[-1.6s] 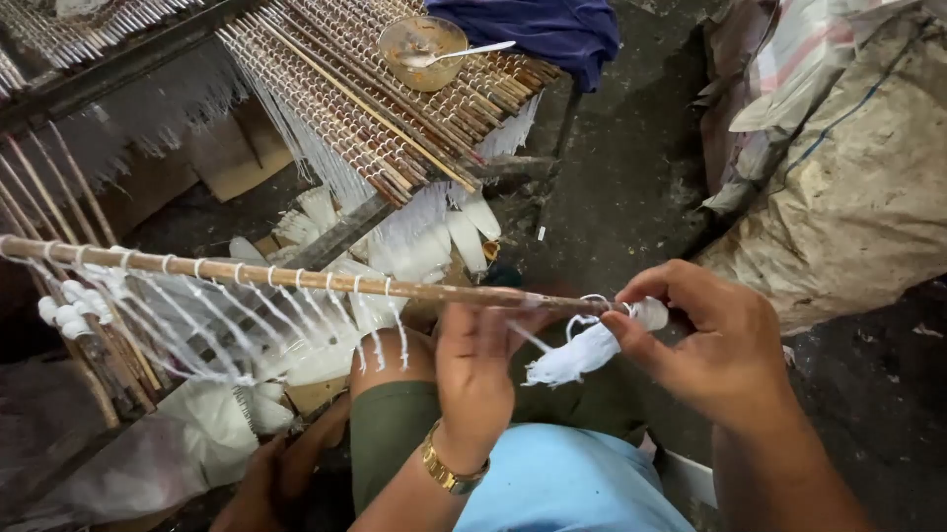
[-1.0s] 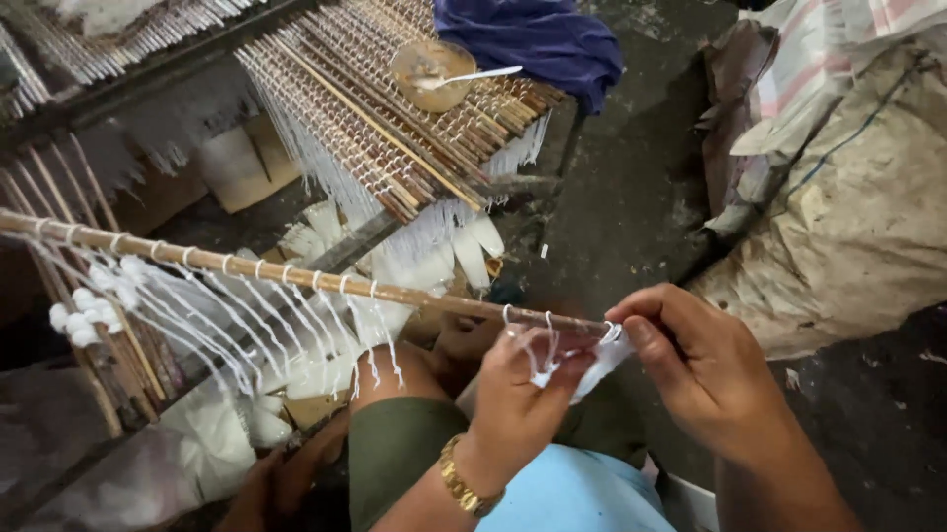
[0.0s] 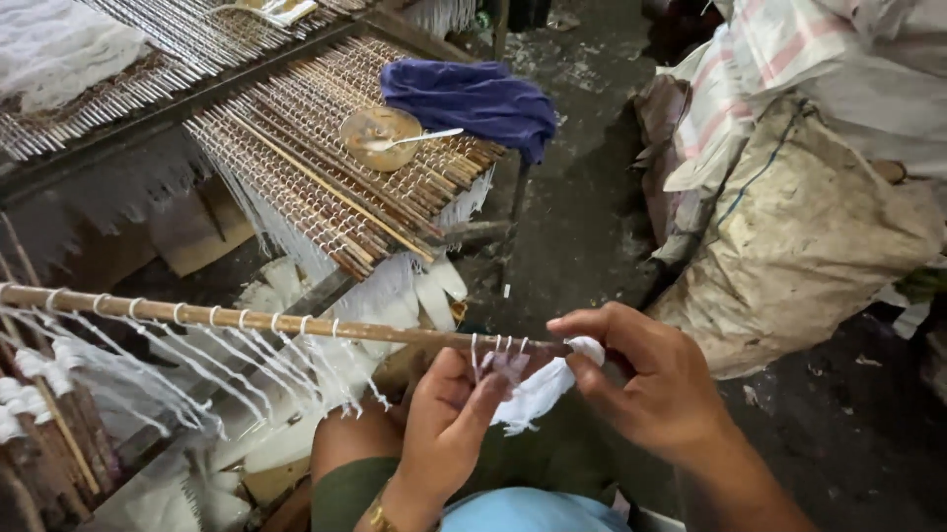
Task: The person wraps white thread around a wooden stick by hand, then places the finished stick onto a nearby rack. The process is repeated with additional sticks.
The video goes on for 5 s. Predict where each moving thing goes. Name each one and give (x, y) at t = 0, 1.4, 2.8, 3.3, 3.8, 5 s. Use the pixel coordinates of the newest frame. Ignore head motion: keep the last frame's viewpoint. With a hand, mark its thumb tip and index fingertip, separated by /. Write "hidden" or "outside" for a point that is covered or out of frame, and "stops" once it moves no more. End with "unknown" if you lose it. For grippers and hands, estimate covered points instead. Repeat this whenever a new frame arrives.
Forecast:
wooden stick hung with white threads: (274, 322) (303, 273) (287, 346) (262, 367) (246, 307) (215, 325)
bundle of white threads: (545, 384) (545, 356) (537, 399) (535, 404) (550, 379) (524, 387)
left hand: (499, 372)/(504, 362) (390, 324)/(406, 327) (516, 378)/(530, 373) (514, 392)/(529, 381) (526, 376)/(537, 370) (473, 363)/(485, 353)
right hand: (581, 362)/(554, 332) (573, 310)/(577, 304) (554, 373)/(548, 358) (545, 376)/(552, 361) (562, 343)/(556, 338) (547, 348)/(544, 334)

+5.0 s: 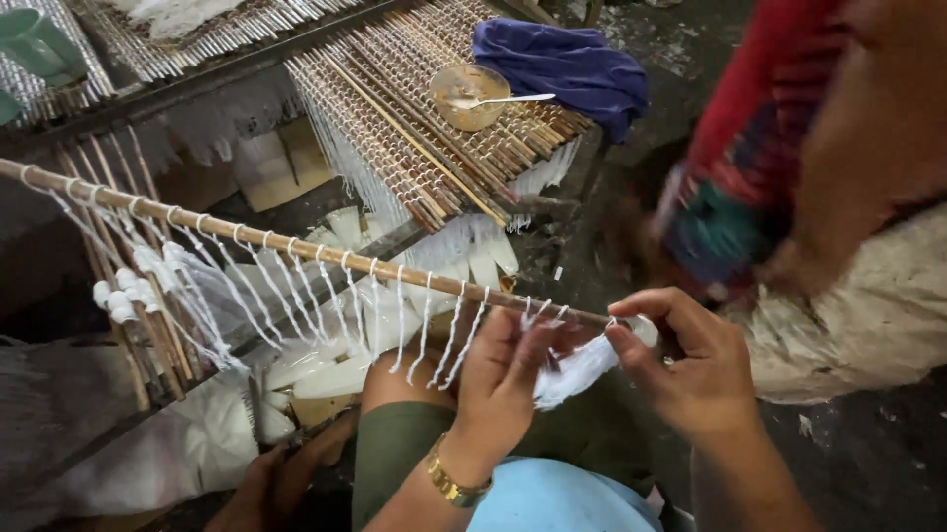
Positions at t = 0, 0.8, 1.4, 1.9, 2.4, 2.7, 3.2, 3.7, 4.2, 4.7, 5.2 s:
wooden stick hung with white threads: (311, 251) (290, 276) (254, 253) (281, 240) (294, 233) (281, 225) (335, 136) outside (294, 90) (332, 138) (345, 132)
bundle of white threads: (586, 364) (571, 352) (565, 382) stops
left hand: (545, 328)/(557, 321) (535, 319)/(558, 316) (479, 286)/(510, 279) (550, 303)/(570, 300) (507, 314)/(520, 311) (500, 306)/(508, 345) (448, 334)/(470, 348) (435, 365)/(445, 369) (438, 365)/(447, 367) (438, 366)/(449, 368) (435, 374)/(449, 375)
right hand: (618, 328)/(617, 314) (600, 337)/(586, 321) (650, 394)/(650, 396) (620, 314)/(582, 290) (623, 321)/(599, 307) (597, 329)/(582, 309) (598, 217)/(568, 203) (450, 16)/(439, 10) (402, 150)/(391, 136) (397, 211)/(388, 206) (405, 216)/(399, 204)

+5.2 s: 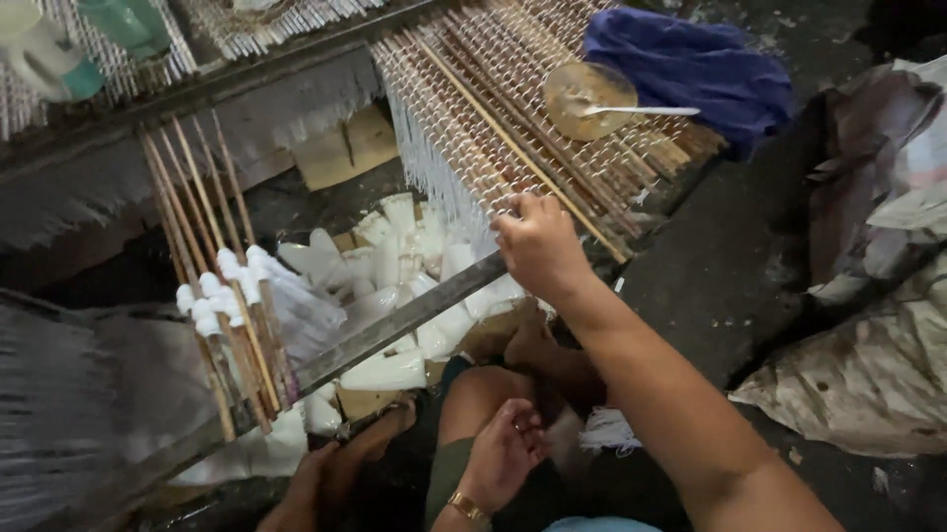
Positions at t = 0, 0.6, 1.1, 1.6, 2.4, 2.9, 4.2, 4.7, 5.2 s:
wooden stick hung with white threads: (444, 136) (453, 155) (453, 155) (453, 155) (453, 155) (453, 155) (453, 155) hidden hidden
bundle of white threads: (610, 430) (610, 430) (632, 426) (610, 362) (478, 340) (490, 327) (537, 333) (598, 407) (704, 438)
dark wooden stick: hidden (523, 99) (634, 189) (789, 315) (698, 335) (691, 339) (713, 361) (523, 374) (638, 403)
left hand: (511, 405)/(527, 409) (520, 398)/(530, 404) (725, 477)/(703, 414) (652, 369)/(633, 337) (457, 348)/(473, 303) (503, 346)/(494, 307) (534, 346)/(524, 295) (660, 401)/(667, 380) (578, 385)/(602, 356)
right hand: (503, 236)/(496, 222) (572, 201)/(591, 183) (844, 328)/(842, 295) (896, 393)/(887, 371) (866, 388)/(866, 364) (837, 392)/(834, 376) (842, 397)/(837, 376) (745, 426)/(725, 411) (748, 438)/(736, 397)

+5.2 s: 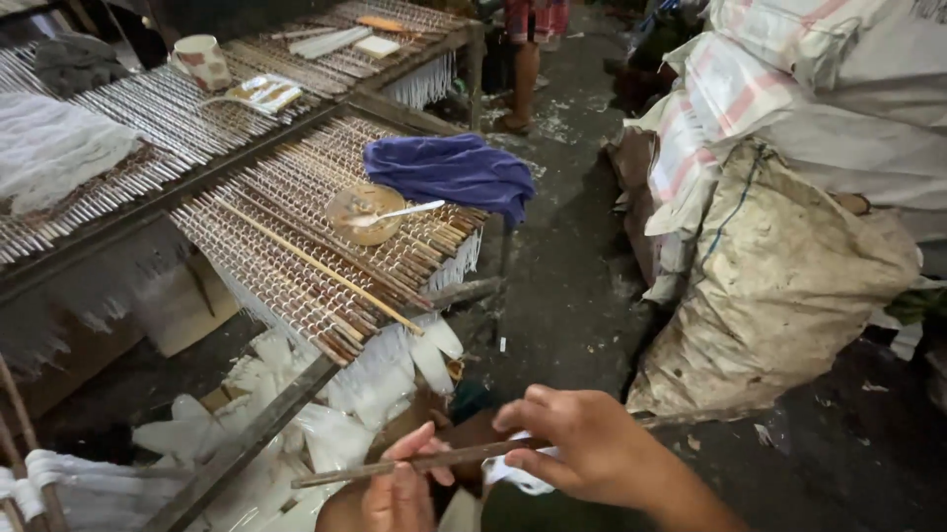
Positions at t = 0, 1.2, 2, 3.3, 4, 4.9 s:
dark wooden stick: (436, 460) (354, 446) (376, 400) (350, 413) (340, 414) (336, 411)
left hand: (389, 463)/(415, 426) (505, 467)/(504, 462) (492, 439)/(497, 435) (491, 452)/(504, 446) (512, 455)/(515, 434) (492, 454)/(508, 443)
right hand: (510, 455)/(500, 422) (526, 447)/(519, 424) (560, 427)/(540, 404) (521, 435)/(535, 432) (531, 427)/(523, 421) (516, 444)/(522, 425)

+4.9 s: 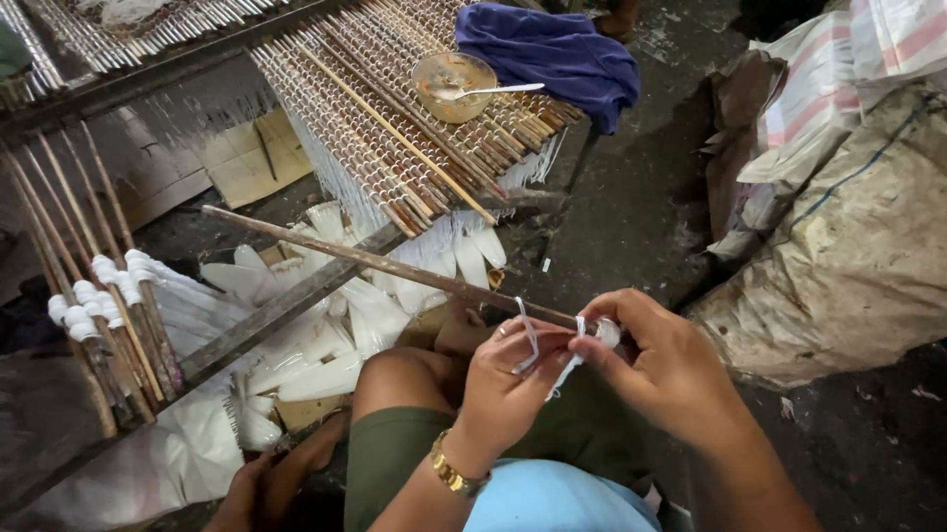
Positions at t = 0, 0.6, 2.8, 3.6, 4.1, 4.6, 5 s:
bundle of white threads: (584, 352) (564, 355) hidden (590, 375) (597, 351) (585, 377) (584, 360)
dark wooden stick: (407, 272) (398, 294) hidden (434, 278) (424, 274) (421, 284) (415, 279)
left hand: (558, 343)/(573, 339) (541, 352)/(552, 349) (398, 337)/(416, 352) (524, 324)/(539, 323) (588, 354)/(577, 339) (556, 339)/(566, 334) (585, 363)/(566, 362)

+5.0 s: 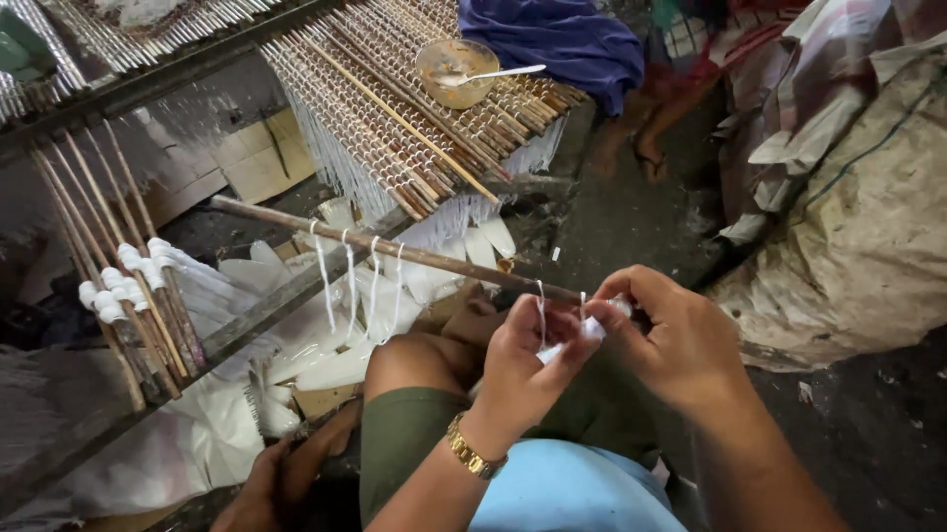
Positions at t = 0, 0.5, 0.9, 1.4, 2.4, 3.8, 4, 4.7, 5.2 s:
bundle of white threads: (584, 331) (576, 345) (577, 325) (571, 341) (569, 338) (676, 285) (692, 292) (659, 315) (662, 313)
dark wooden stick: (417, 256) (416, 259) (379, 278) (396, 270) (410, 253) (524, 184) (536, 207) (528, 235) (537, 235)
left hand: (585, 332)/(566, 333) (521, 304)/(532, 286) (565, 329)/(564, 304) (506, 313)/(502, 323) (416, 273)/(437, 284) (449, 392)/(442, 405) (451, 349)/(460, 318) (423, 258)/(419, 208) (376, 243)/(364, 192)
right hand: (595, 301)/(601, 301) (591, 309)/(598, 306) (611, 304)/(594, 292) (602, 314)/(605, 288) (604, 304)/(604, 291) (723, 235)/(733, 222) (728, 252)/(736, 243) (695, 272)/(703, 268) (701, 273)/(709, 265)

